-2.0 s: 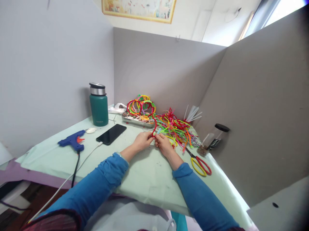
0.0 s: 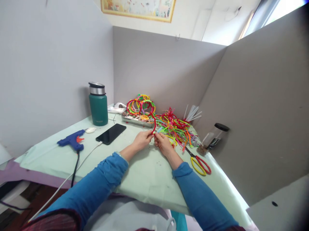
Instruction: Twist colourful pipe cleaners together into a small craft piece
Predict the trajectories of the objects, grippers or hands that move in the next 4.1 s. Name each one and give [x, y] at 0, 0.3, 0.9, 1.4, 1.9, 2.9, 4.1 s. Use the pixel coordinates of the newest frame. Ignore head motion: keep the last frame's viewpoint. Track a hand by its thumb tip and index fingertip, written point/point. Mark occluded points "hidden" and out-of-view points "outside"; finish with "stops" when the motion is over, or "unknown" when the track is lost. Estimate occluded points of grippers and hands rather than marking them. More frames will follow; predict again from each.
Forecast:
red pipe cleaner on thin wire hoop: [154, 130] [154, 129] [155, 129] [156, 131] [159, 132] [158, 139] [159, 145]

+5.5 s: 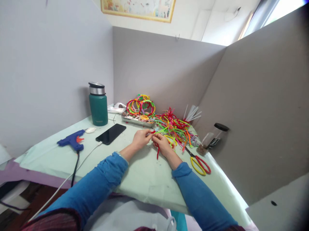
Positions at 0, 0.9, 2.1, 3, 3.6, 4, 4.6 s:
red pipe cleaner on thin wire hoop: [157, 144] [158, 144] [156, 142] [155, 143] [156, 143] [154, 141] [153, 139]

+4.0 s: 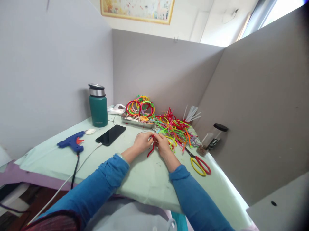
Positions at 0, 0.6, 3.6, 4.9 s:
red pipe cleaner on thin wire hoop: [154, 142] [153, 140] [153, 136] [152, 136]

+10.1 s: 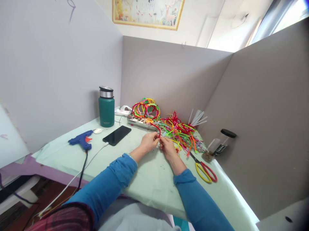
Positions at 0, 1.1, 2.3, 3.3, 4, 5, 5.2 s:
red pipe cleaner on thin wire hoop: [159, 135] [159, 136] [163, 147] [160, 148] stops

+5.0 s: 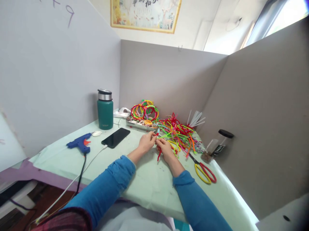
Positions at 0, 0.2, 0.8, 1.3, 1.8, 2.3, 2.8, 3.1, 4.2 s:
red pipe cleaner on thin wire hoop: [159, 148] [159, 148] [161, 146] [162, 146] [160, 140] [160, 146] [161, 146] [160, 146] [160, 137]
left hand: [156, 137]/[156, 137] [156, 137]/[156, 138] [157, 138]/[156, 139] [159, 141]/[158, 142] [155, 136]/[154, 136] [158, 139]/[160, 140] [159, 140]/[161, 141] [158, 140]/[159, 139] [162, 141]/[162, 144]
right hand: [156, 140]/[156, 143] [156, 140]/[156, 143] [158, 138]/[158, 140] [161, 137]/[160, 140] [162, 137]/[162, 140] [159, 137]/[156, 140] [160, 137]/[157, 140] [160, 137]/[157, 140] [161, 137]/[159, 140]

